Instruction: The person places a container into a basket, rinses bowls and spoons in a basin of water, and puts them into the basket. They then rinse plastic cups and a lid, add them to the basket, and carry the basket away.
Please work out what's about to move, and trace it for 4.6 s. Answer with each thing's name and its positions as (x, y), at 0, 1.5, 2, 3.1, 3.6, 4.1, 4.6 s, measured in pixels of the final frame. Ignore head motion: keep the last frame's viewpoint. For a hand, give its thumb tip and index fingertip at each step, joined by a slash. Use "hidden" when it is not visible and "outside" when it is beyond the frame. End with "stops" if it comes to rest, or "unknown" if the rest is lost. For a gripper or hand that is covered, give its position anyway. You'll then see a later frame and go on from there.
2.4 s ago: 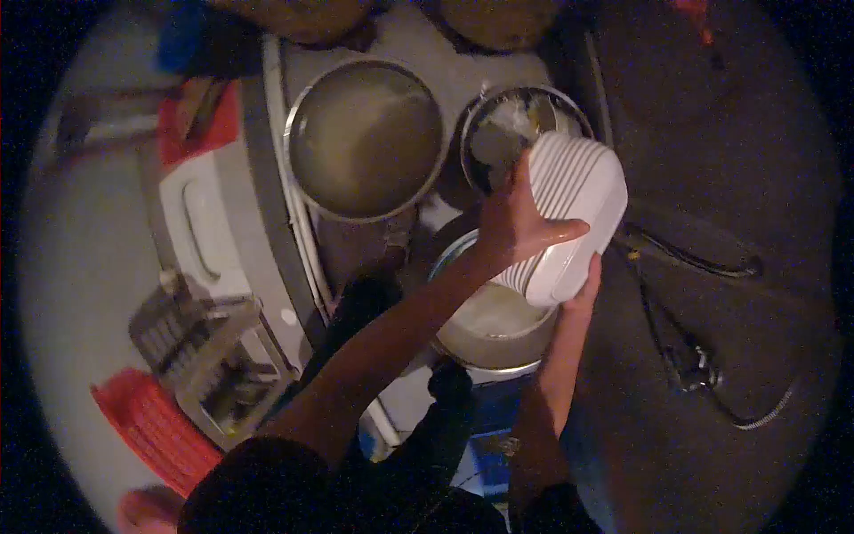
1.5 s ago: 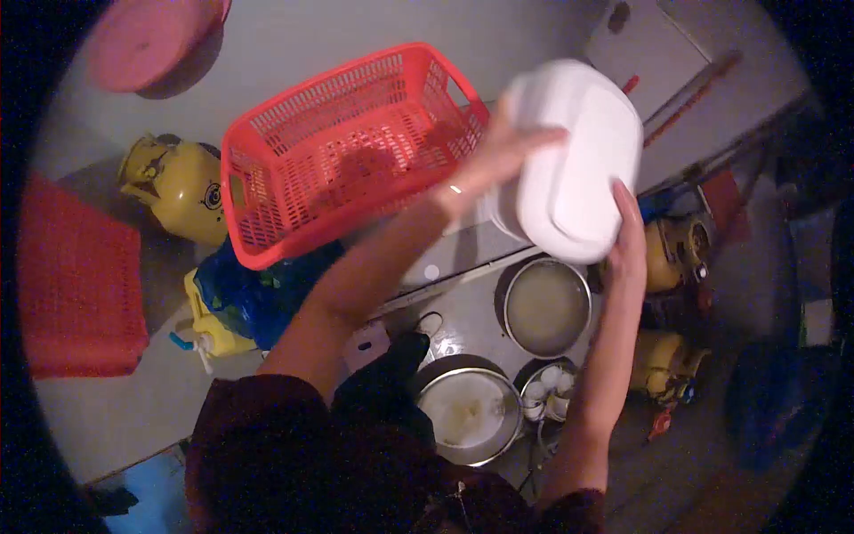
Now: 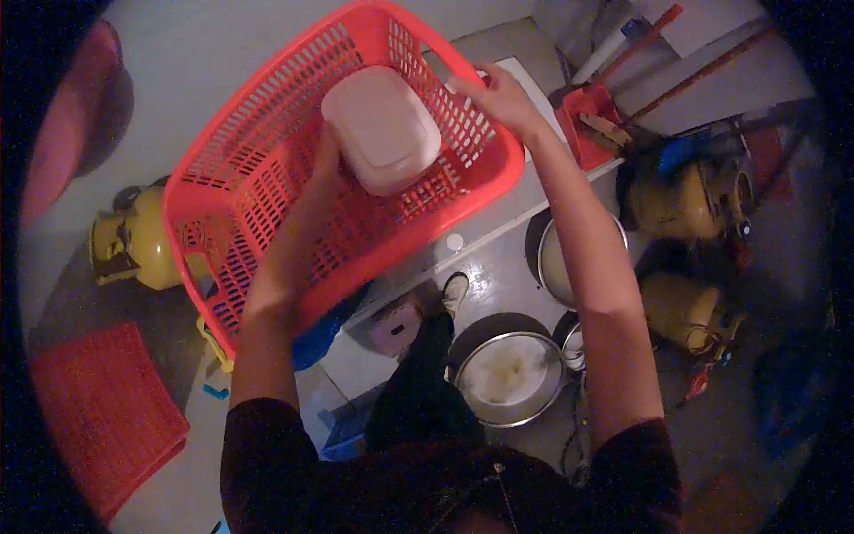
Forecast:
stack of white rectangular plates: (382, 129) (390, 126) (390, 126) (390, 126) (390, 126) (390, 126) (589, 196)
red plastic basket: (340, 180) (318, 180) (306, 216) (559, 198) (598, 272) (523, 199) (529, 174)
left hand: (331, 120)/(350, 118) (337, 271)/(327, 249) (338, 354)/(325, 335) (325, 122)/(322, 120) (538, 170)/(528, 165) (462, 117)/(455, 114) (534, 204)/(538, 193)
right hand: (458, 85)/(466, 73) (484, 514)/(484, 508) (552, 470)/(545, 470) (697, 327)/(698, 319) (637, 386)/(641, 386) (571, 273)/(573, 277) (559, 301)/(564, 306)

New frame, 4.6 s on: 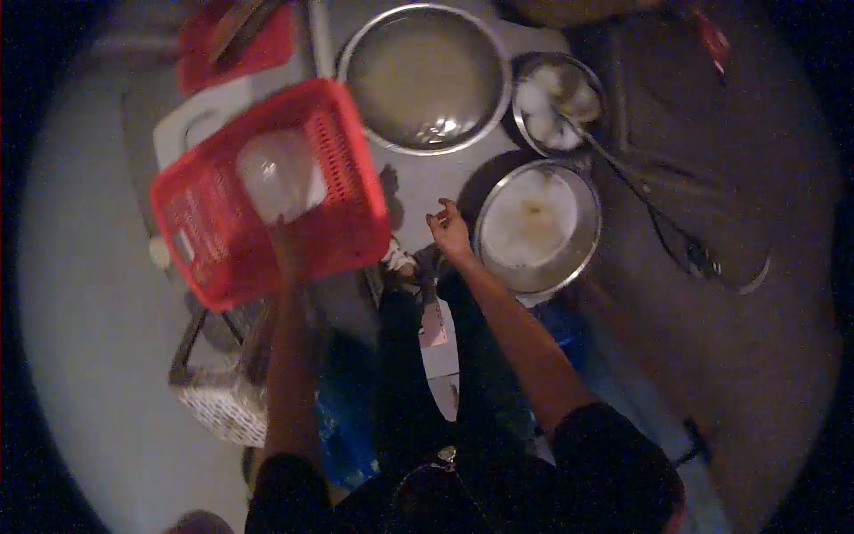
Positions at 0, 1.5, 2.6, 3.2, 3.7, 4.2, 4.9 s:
small white bowl: hidden (535, 110) (551, 127) (549, 130) (560, 137) (559, 151) (363, 181)
small white bowl: hidden (555, 133) (560, 132) (560, 133) (571, 141) (521, 134) (348, 134)
small white bowl: hidden hidden (565, 136) (569, 135) (582, 144) (538, 138) (358, 139)
left hand: (292, 219)/(281, 207) (519, 113)/(521, 108) (552, 120)/(543, 114) (538, 128)/(536, 123) (563, 150)/(559, 127) (547, 153)/(567, 138) (378, 157)/(335, 115)
right hand: (430, 217)/(443, 202) (564, 135)/(569, 129) (568, 128)/(560, 127) (575, 131)/(567, 128) (575, 142)/(568, 135) (536, 131)/(528, 121) (367, 124)/(348, 124)

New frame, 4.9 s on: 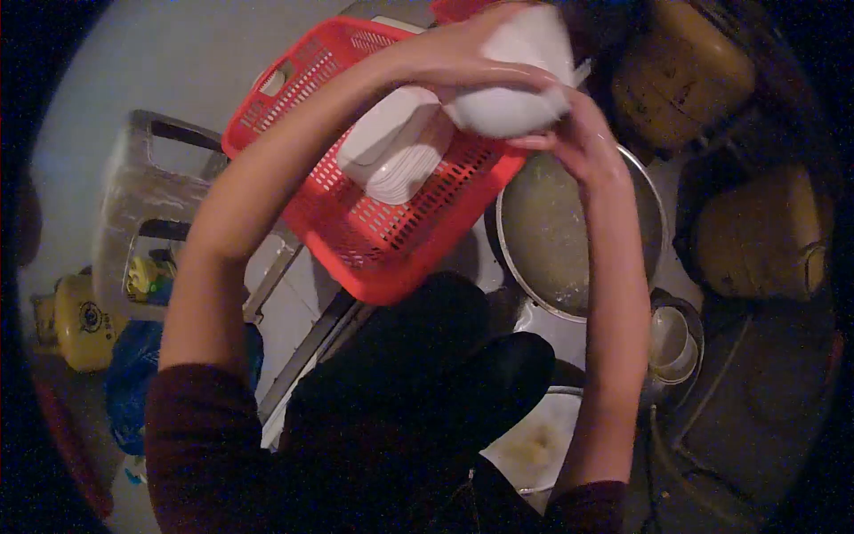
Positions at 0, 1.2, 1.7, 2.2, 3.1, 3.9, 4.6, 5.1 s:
small white bowl: (491, 104) (428, 205) (398, 238) (395, 248) stops
small white bowl: (518, 77) (446, 188) (425, 218) (427, 225) (437, 211) (432, 205) stops
small white bowl: (538, 47) (460, 167) (450, 176) (445, 172) (469, 163) stops
small white bowl: (504, 91) (437, 196) (409, 228) (409, 236) (410, 233) (405, 243) (390, 241) (405, 243)
left hand: (545, 86)/(529, 23) (440, 172)/(445, 189) (430, 210)/(431, 191) (429, 216)/(422, 189) (461, 183)/(436, 183) (392, 250)/(393, 249) (403, 220)/(422, 204) (396, 260)/(407, 215)
right hand: (550, 84)/(524, 80) (476, 175)/(474, 170) (463, 165)/(463, 160) (449, 194)/(449, 189) (462, 127)/(463, 114) (606, 251)/(603, 238) (415, 178)/(420, 165) (572, 187)/(574, 170)

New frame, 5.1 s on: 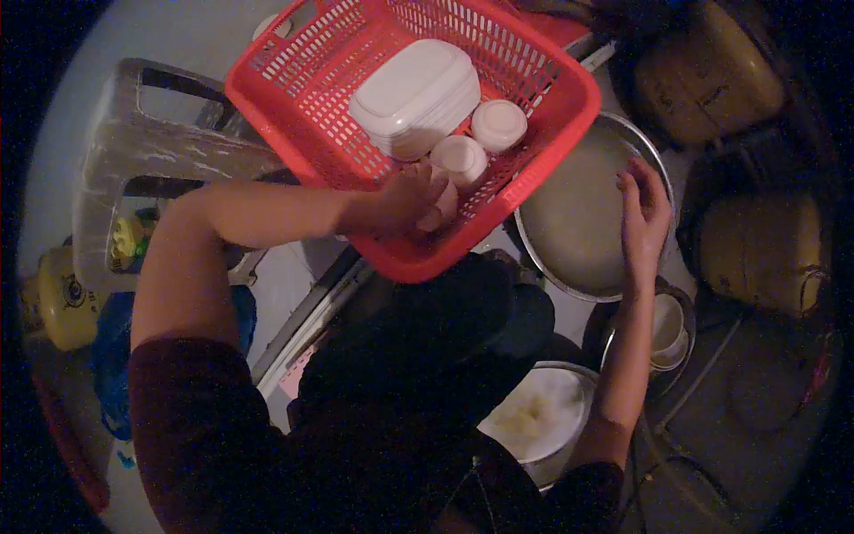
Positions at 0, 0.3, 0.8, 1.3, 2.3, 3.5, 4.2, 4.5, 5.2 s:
small white bowl: (432, 200) (430, 199) (440, 185) (484, 118) (459, 99) hidden (481, 121) stops
white bowl with red mark: hidden hidden hidden hidden (623, 351) (648, 351) (490, 111) (419, 142) (474, 85)
left hand: (422, 217)/(439, 171) (416, 209)/(444, 169) (446, 205)/(473, 151) (482, 111)/(479, 121) (481, 126)/(448, 92) (611, 101)/(616, 89) (490, 76)/(511, 102) (443, 140)/(436, 135) (467, 82)/(458, 55)
right hand: (629, 177)/(630, 161) (656, 248)/(660, 235) (654, 278)/(658, 267) (651, 304)/(653, 294) (631, 388)/(631, 387) (650, 364)/(658, 357) (650, 177)/(676, 153) (645, 347)/(648, 354) (626, 360)/(626, 354)

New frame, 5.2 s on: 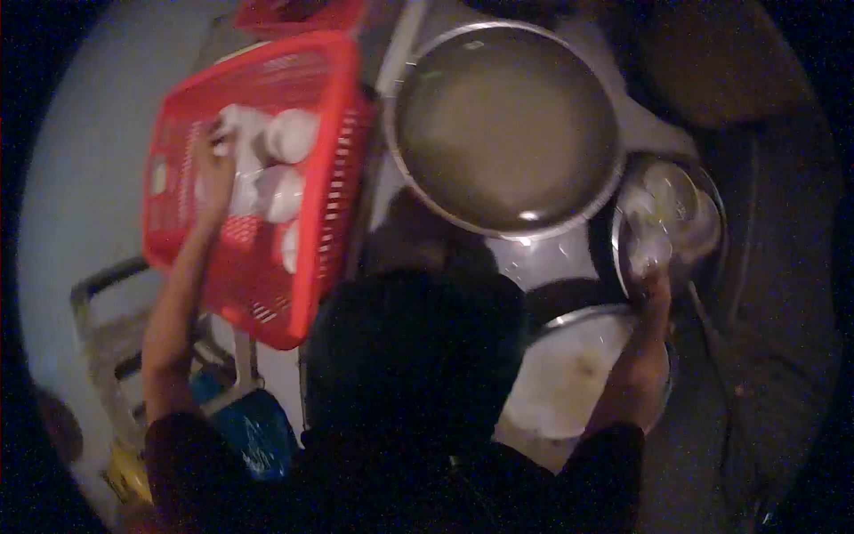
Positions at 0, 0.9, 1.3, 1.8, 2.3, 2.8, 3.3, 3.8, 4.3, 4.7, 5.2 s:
white bowl with red mark: (240, 129) (280, 205) stops
white bowl with blue pattern: (649, 254) (339, 123) (251, 253) (253, 256) hidden hidden hidden hidden (247, 270) stops
stack of small white dishes: hidden hidden hidden (632, 212) (634, 205) (629, 225) (638, 211) (651, 118) (254, 125) (290, 168) (298, 166)
cream plastic spoons: hidden hidden hidden (635, 210) (630, 207) (636, 232) (653, 228) (692, 137) (331, 57) (331, 74) (328, 125)
left hand: (233, 133)/(215, 120) (364, 136)/(387, 72) (278, 251)/(261, 232) (261, 227)/(258, 220) (222, 214)/(219, 215) (179, 194)/(182, 197) (166, 158)/(173, 155) (536, 140)/(543, 18) (214, 116)/(238, 113) (262, 150)/(271, 164) (269, 148)/(268, 156)
right hand: (652, 270)/(651, 261) (499, 48)/outside (651, 263)/(657, 258) (623, 229)/(629, 228) (618, 218)/(623, 211) (639, 229)/(636, 229) (652, 224)/(647, 223) (673, 147)/(659, 137) (257, 100)/(260, 119) (275, 117)/(269, 114) (272, 135)/(277, 132)

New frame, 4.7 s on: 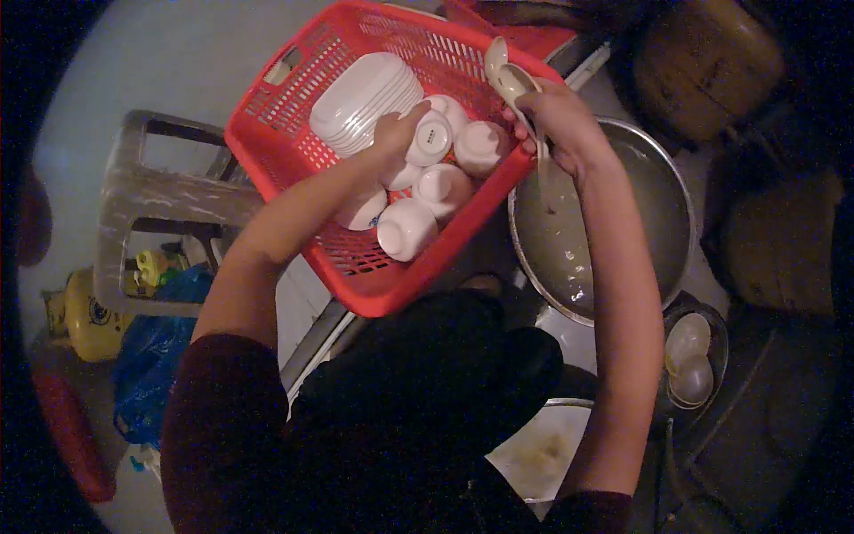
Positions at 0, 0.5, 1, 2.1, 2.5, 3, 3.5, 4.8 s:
cream plastic spoons: (511, 83) (476, 121) (461, 100) stops
large cream bowl: (687, 340) (687, 340) (687, 340) (656, 363) (713, 346) (695, 178) outside (320, 79)
nested cream bowls: (690, 379) (690, 379) (690, 379) (690, 379) (690, 379) (690, 369) (674, 378) (740, 378)
left hand: (428, 108)/(419, 123) (427, 109)/(414, 114) (407, 103)/(412, 100) (424, 25)/(427, 12) (705, 292)/(752, 299) (688, 153)/(720, 151) (363, 14)/(364, 2) (314, 86)/(306, 66)
right hand: (516, 99)/(505, 91) (467, 104)/(466, 104) (688, 194)/(691, 182) (659, 389)/(661, 387) (706, 386)/(729, 371) (686, 383)/(680, 394) (662, 392)/(663, 397) (736, 427)/(749, 407)

